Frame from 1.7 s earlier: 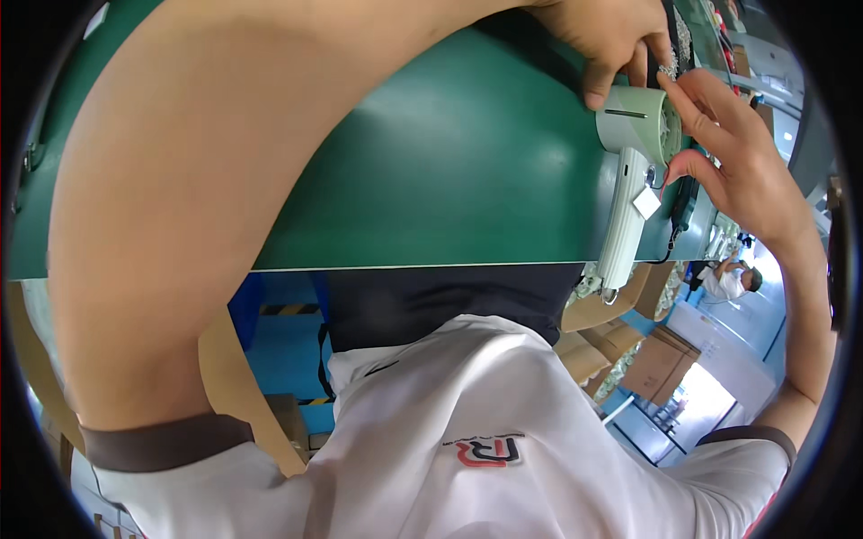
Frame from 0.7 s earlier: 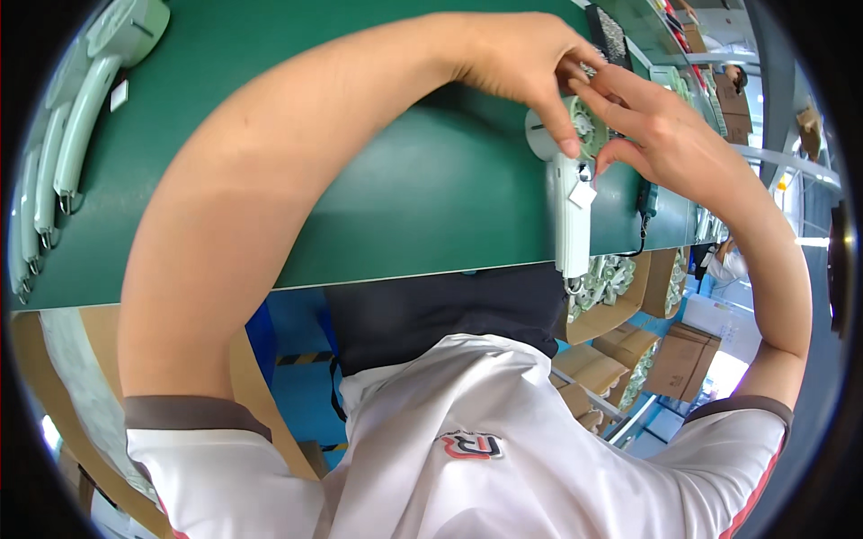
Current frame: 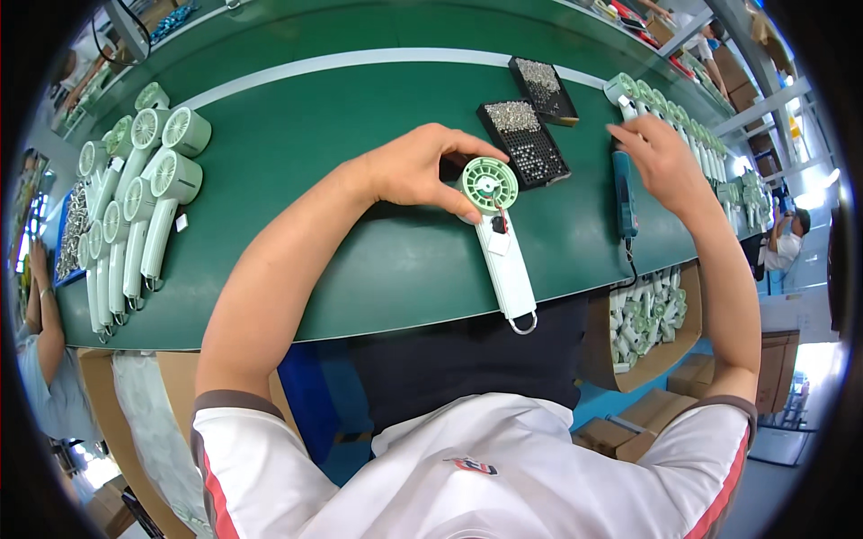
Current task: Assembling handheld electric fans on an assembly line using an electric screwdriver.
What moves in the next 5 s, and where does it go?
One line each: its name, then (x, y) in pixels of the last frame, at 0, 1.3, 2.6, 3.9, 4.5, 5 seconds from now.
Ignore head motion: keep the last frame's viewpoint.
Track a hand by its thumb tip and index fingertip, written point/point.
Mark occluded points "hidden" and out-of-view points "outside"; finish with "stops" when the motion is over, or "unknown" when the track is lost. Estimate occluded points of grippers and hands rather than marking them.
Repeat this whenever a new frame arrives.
teal electric screwdriver: (623, 193) (635, 77) (613, 74) (635, 85) (611, 95) (605, 92)
left hand: (475, 221)/(508, 159) (477, 225)/(499, 176) stops
right hand: (628, 162)/(611, 133) (610, 49)/(591, 53) (567, 61)/(559, 74) (624, 51)/(597, 49) (606, 62)/(550, 57) (540, 84)/(514, 84)

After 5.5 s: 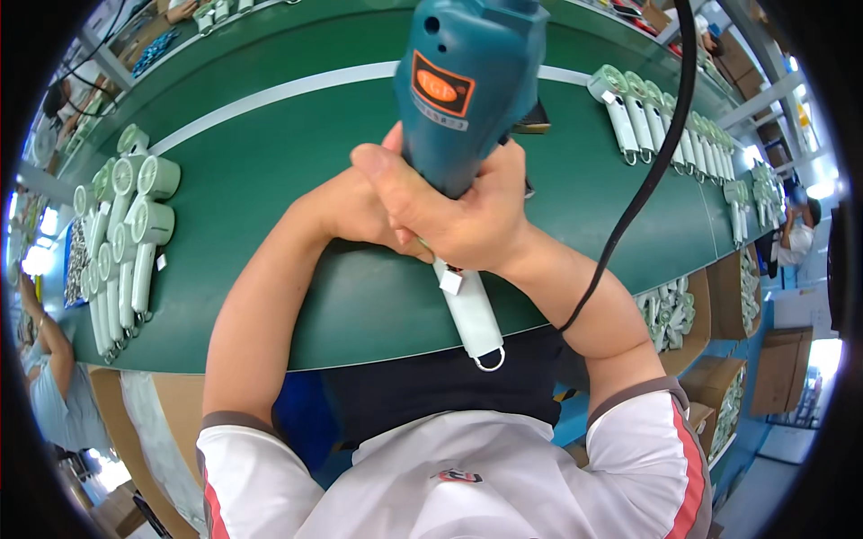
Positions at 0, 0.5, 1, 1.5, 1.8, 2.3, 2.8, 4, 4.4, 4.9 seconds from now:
teal electric screwdriver: (458, 108) (602, 93) (577, 86) (545, 71) (559, 77) (608, 106) (568, 107) (630, 92) (583, 89) (575, 86)
right hand: (365, 159)/(381, 171) (570, 57)/(547, 54) (536, 61)/(522, 63) (488, 70)/(487, 76) (511, 61)/(504, 67) (605, 62)/(549, 49) (517, 74)/(478, 69) (606, 52)/(554, 42) (554, 55)/(537, 59) (535, 57)/(522, 65)

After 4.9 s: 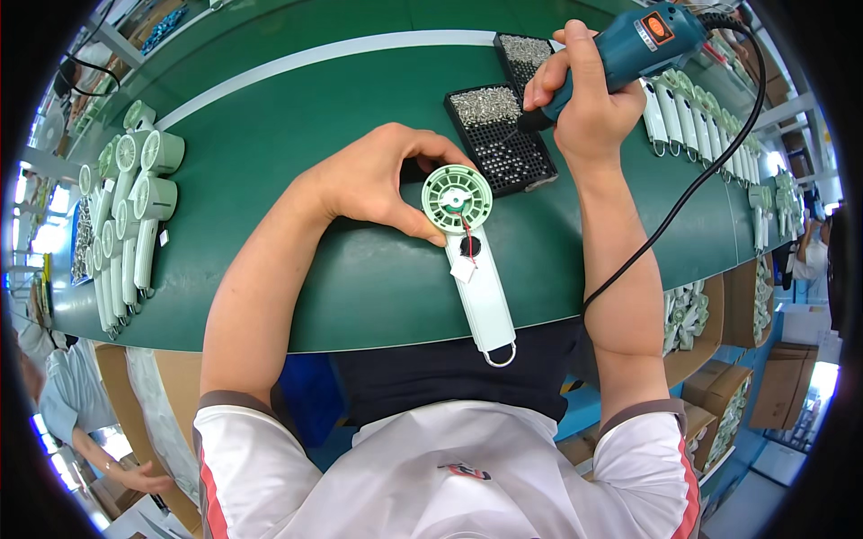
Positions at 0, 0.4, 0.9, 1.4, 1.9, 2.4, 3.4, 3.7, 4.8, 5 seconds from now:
mint green handheld fan: (472, 258) (473, 257) (474, 258) (474, 259) (477, 259) (477, 255) (473, 231) (477, 233) (538, 198) (545, 192)
teal electric screwdriver: (614, 65) (584, 49) (605, 55) (647, 94) (636, 92) (585, 79) (622, 165) (587, 172) (607, 181) (607, 181)
right hand: (571, 29)/(556, 37) (522, 33)/(518, 43) (549, 26)/(538, 31) (648, 45)/(581, 32) (608, 38)/(552, 42) (476, 90)/(474, 89) (613, 162)/(623, 134) (611, 170)/(588, 141) unknown

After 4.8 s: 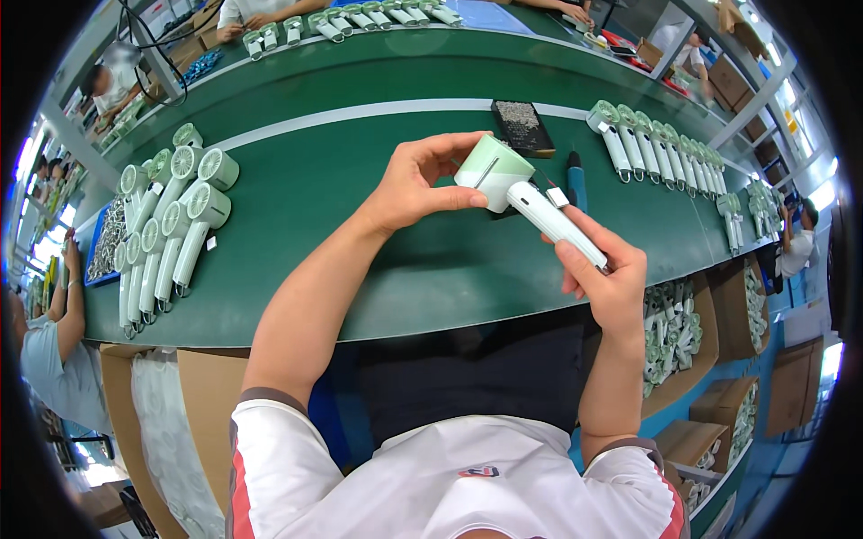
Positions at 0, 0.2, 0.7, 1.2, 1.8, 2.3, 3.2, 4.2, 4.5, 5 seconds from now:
mint green handheld fan: (529, 202) (533, 197) (483, 201) (478, 210) (677, 217) (717, 229) (728, 225) hidden hidden hidden
mint green handheld fan: (197, 237) (197, 237) (197, 237) (197, 237) (197, 237) (197, 237) (197, 237) (196, 238) (212, 228) (420, 165)
left hand: (483, 201)/(489, 137) (486, 196)/(487, 134) (480, 193)/(462, 117) (473, 198)/(443, 122) (458, 193)/(459, 145) (436, 175)/(437, 146) (456, 181)/(459, 156) (206, 245)/(188, 238) (225, 237)/(200, 233) (454, 168)/(440, 167)

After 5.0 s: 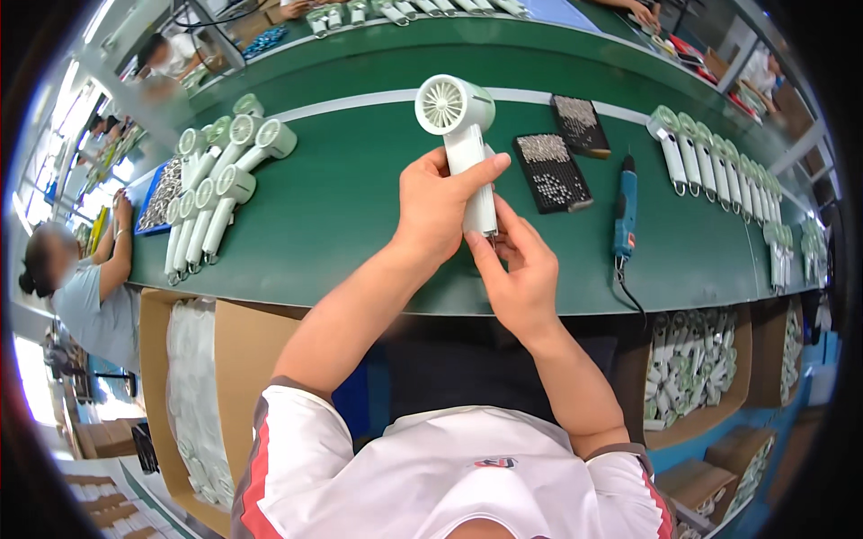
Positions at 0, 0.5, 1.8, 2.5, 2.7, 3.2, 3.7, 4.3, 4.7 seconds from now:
teal electric screwdriver: (626, 209) (626, 209) (671, 102) (644, 126) (643, 126) (630, 120) (639, 119) (636, 150) (614, 166)
mint green handheld fan: (467, 155) (511, 160) (499, 158) (506, 160) (506, 159) (505, 160) (502, 159) stops
left hand: (500, 161)/(489, 159) (525, 190)/(519, 200) (515, 180)/(505, 197) (517, 180)/(503, 199) (518, 180)/(503, 198) (518, 179)/(502, 198) (520, 181)/(505, 198) stops
right hand: (473, 239)/(489, 195) (514, 236)/(517, 201) (681, 77)/(656, 68) (648, 86)/(627, 92) (645, 86)/(626, 93) (620, 86)/(608, 99) (627, 94)/(611, 96) (666, 121)/(612, 98) (649, 150)/(581, 111)

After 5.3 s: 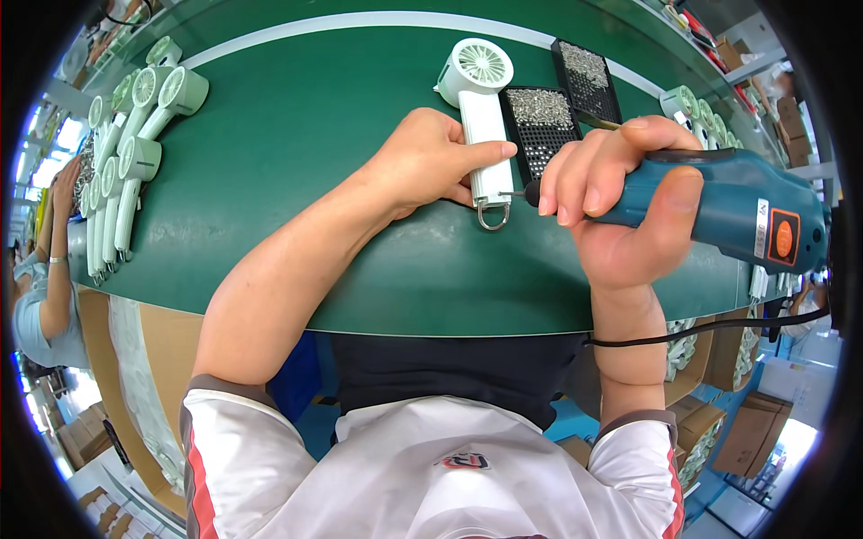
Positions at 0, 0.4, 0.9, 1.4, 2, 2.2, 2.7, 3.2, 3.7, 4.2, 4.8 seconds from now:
teal electric screwdriver: (681, 202) (665, 166) (635, 145) (634, 221) (628, 211) (636, 205) (642, 250) stops
mint green handheld fan: (483, 124) (482, 125) (480, 120) (489, 100) (435, 158) (426, 193) (427, 219) (437, 216) (412, 196) (417, 249) (507, 268)
left hand: (512, 147)/(489, 167) (513, 150)/(489, 167) (498, 160)/(487, 167) (511, 131)/(480, 136) (408, 192)/(410, 146) (390, 214)/(412, 171) (417, 250)/(428, 206) (442, 228)/(434, 152) (400, 187)/(423, 143) (471, 215)/(420, 158) (462, 207)/(521, 167)
right hand: (706, 191)/(632, 107) (640, 123)/(584, 119) (548, 127)/(540, 123) (635, 210)/(648, 179) (638, 212)/(630, 164) (660, 200)/(641, 158) (511, 202)/(493, 150) (512, 221)/(533, 174) (485, 228)/(510, 184) (501, 210)/(500, 171) (536, 203)/(481, 176)

